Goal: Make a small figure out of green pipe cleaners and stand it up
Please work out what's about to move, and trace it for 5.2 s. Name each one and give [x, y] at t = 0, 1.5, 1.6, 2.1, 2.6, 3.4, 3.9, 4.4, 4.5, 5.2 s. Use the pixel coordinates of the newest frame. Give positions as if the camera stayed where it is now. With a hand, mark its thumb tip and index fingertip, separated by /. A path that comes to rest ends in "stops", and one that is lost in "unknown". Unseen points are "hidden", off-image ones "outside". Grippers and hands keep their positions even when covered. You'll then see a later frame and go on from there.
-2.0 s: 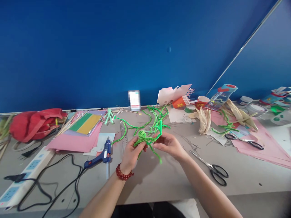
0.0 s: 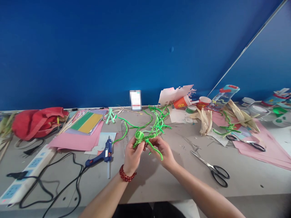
left hand: [145, 141]/[144, 142] [145, 139]/[142, 140] [146, 141]/[143, 141] [149, 145]/[148, 142] [147, 142]/[145, 141] stops
right hand: [148, 148]/[148, 145] [152, 146]/[147, 143] [152, 147]/[148, 144] [152, 143]/[154, 147] [160, 145]/[161, 135] [151, 144]/[152, 145] [147, 150]/[148, 150] [153, 153]/[145, 150] [153, 156]/[144, 153] [155, 141]/[156, 144]

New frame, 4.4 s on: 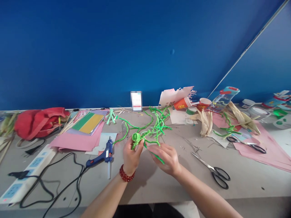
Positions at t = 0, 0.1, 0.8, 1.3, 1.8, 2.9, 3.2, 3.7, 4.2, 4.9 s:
green pipe cleaner figure: [140, 139] [140, 140] [142, 138] [138, 138] [139, 139] [144, 140] [144, 140] [142, 139] [143, 140] [146, 142]
left hand: [145, 141]/[143, 140] [144, 141]/[144, 141] [146, 142]/[144, 140] [141, 140]/[141, 140] [142, 140]/[144, 141] [145, 143]/[145, 137] [147, 144]/[148, 138] [144, 142]/[144, 138] [146, 142]/[146, 139] [148, 145]/[148, 143]
right hand: [154, 154]/[145, 151] [153, 156]/[144, 153] [156, 142]/[157, 145] [147, 153]/[147, 156] [148, 155]/[144, 153] [152, 147]/[151, 147] [151, 147]/[151, 148] [149, 149]/[149, 149] [150, 149]/[150, 145] [152, 142]/[155, 148]

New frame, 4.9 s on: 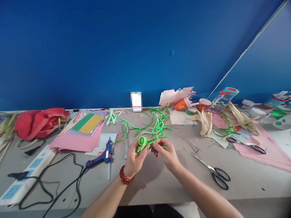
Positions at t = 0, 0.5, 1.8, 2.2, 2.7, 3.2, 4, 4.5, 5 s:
green pipe cleaner figure: [146, 142] [140, 137] [142, 142] [142, 142] [141, 140] [143, 141] [143, 141] [143, 141] [144, 144]
left hand: [148, 145]/[148, 144] [144, 139]/[142, 138] [147, 145]/[144, 141] [146, 144]/[144, 140] [147, 142]/[143, 139] [148, 143]/[144, 139] [148, 144]/[145, 142] [147, 144]/[144, 140] [149, 145]/[148, 143]
right hand: [152, 142]/[155, 148] [162, 140]/[158, 145] [153, 147]/[152, 148] [151, 145]/[150, 149] [153, 146]/[150, 147] [151, 149]/[150, 147] [154, 150]/[149, 148] [150, 150]/[149, 147] [153, 146]/[155, 149]

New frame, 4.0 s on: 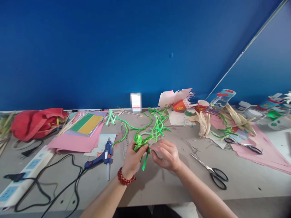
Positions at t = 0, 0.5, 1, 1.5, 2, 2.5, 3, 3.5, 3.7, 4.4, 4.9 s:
green pipe cleaner figure: [142, 142] [142, 142] [144, 144] [145, 147] [141, 141] [141, 143] [141, 145] [139, 140] [139, 140] [144, 147] [143, 141]
left hand: [147, 144]/[144, 142] [146, 144]/[143, 141] [148, 146]/[147, 143] [149, 148]/[147, 149] [147, 144]/[143, 141] [146, 145]/[144, 142] [145, 145]/[144, 145] [143, 142]/[140, 139] [145, 142]/[141, 140] [146, 149]/[146, 148] [148, 145]/[145, 141]
right hand: [153, 150]/[148, 148] [149, 151]/[148, 148] [152, 146]/[155, 150] [153, 144]/[156, 149] [151, 149]/[149, 143] [151, 148]/[151, 146] [151, 145]/[152, 150] [155, 147]/[154, 137] [153, 149]/[148, 144] [152, 146]/[157, 151] [153, 148]/[153, 151]

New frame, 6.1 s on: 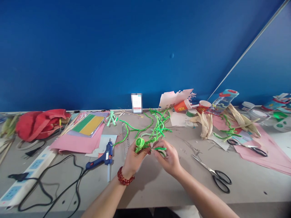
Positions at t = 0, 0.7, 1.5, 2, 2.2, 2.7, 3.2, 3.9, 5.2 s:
green pipe cleaner figure: [144, 144] [145, 146] [143, 143] [136, 142] [136, 142] [139, 143] [143, 145] [140, 145] [139, 144]
left hand: [151, 147]/[148, 145] [152, 150]/[150, 148] [151, 151]/[148, 145] [145, 145]/[142, 144] [145, 145]/[141, 143] [144, 144]/[143, 142] [151, 150]/[148, 147] [147, 146]/[145, 144] [149, 151]/[146, 147]
right hand: [154, 150]/[155, 151] [154, 148]/[156, 150] [158, 146]/[158, 146] [151, 149]/[152, 152] [148, 152]/[150, 154] [152, 152]/[149, 154] [156, 145]/[157, 152] [151, 153]/[151, 157] [153, 144]/[155, 153]

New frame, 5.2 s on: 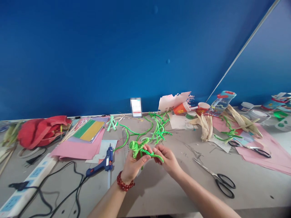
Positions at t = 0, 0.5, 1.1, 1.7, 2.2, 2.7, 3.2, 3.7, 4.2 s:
green pipe cleaner figure: [139, 148] [134, 149] [145, 155] [136, 153] [136, 145] [139, 147] [140, 150] [138, 145] [138, 145]
left hand: [149, 156]/[146, 151] [144, 149]/[141, 149] [151, 156]/[150, 155] [146, 152]/[143, 152] [145, 150]/[142, 150] [148, 152]/[145, 151] [149, 154]/[147, 152] [148, 150]/[145, 149] [149, 151]/[145, 148]
right hand: [153, 148]/[155, 157] [151, 156]/[152, 164] [157, 151]/[158, 156] [152, 151]/[155, 164] [153, 154]/[153, 156] [154, 155]/[152, 154] [153, 151]/[157, 155] [155, 153]/[152, 150] [155, 153]/[153, 153]

